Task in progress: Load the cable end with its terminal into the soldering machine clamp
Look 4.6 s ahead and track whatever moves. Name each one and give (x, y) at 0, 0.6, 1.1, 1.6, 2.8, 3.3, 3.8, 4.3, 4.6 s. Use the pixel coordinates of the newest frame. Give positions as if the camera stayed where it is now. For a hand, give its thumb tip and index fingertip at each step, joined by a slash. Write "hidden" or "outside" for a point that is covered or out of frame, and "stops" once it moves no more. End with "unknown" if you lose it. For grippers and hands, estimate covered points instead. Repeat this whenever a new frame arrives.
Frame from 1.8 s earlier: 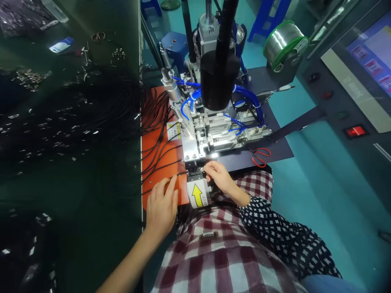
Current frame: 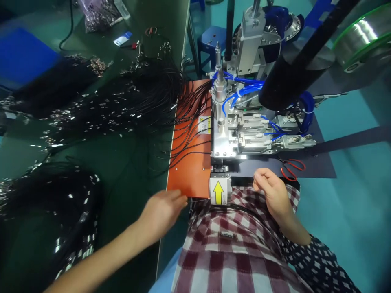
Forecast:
thin black cable with terminal end: hidden (222, 185) (202, 186) (178, 186) stops
left hand: (183, 200)/(185, 202) (223, 189)/(223, 188) (190, 209)/(193, 211) (210, 191)/(215, 191) (229, 182)/(224, 184) (228, 180)/(222, 184) (226, 178)/(225, 173) (224, 176)/(223, 178) (223, 177)/(219, 179)
right hand: (255, 173)/(254, 178) (232, 184)/(231, 184) (236, 183)/(235, 183) (228, 177)/(226, 175) (235, 177)/(234, 179) (231, 179)/(231, 179) (228, 177)/(228, 182) (226, 179)/(225, 183) (225, 182)/(224, 184)

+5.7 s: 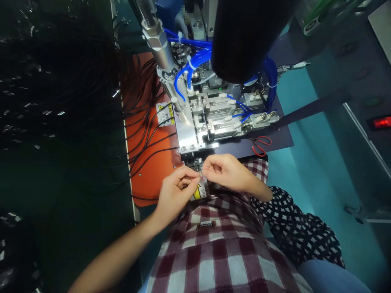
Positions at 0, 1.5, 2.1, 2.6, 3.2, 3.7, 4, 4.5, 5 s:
left hand: (202, 180)/(199, 180) (198, 172)/(194, 175) (199, 172)/(195, 177) (197, 172)/(194, 177) stops
right hand: (204, 173)/(207, 178) (197, 173)/(200, 174) (197, 172)/(200, 173) (198, 173)/(200, 172) (196, 173)/(199, 173) (195, 173)/(199, 174) (196, 174)/(198, 176) (197, 173)/(200, 175) (199, 173)/(200, 176)

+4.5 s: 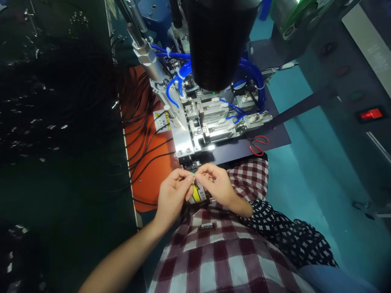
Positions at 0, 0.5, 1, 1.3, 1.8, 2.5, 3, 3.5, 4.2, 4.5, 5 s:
thin black cable with terminal end: (146, 203) (146, 204) (145, 204) (146, 204) (147, 203) (147, 204) (146, 203) (147, 203) (149, 206) (142, 201) (141, 194)
left hand: (193, 175)/(192, 179) (193, 175)/(192, 179) (195, 177)/(192, 180) (196, 176)/(193, 181) (195, 176)/(193, 180) (194, 177)/(192, 182) (194, 177)/(192, 181) (196, 180)/(195, 181) (199, 184)/(198, 188) (192, 174)/(192, 171) (182, 174)/(195, 166)
right hand: (195, 175)/(198, 177) (197, 175)/(198, 178) (198, 176)/(198, 178) (196, 176)/(198, 178) (194, 177)/(198, 178) (195, 177)/(198, 179) (198, 175)/(198, 173) (198, 176)/(200, 181) (202, 180)/(205, 186) (201, 165)/(204, 169) (200, 162)/(203, 165)

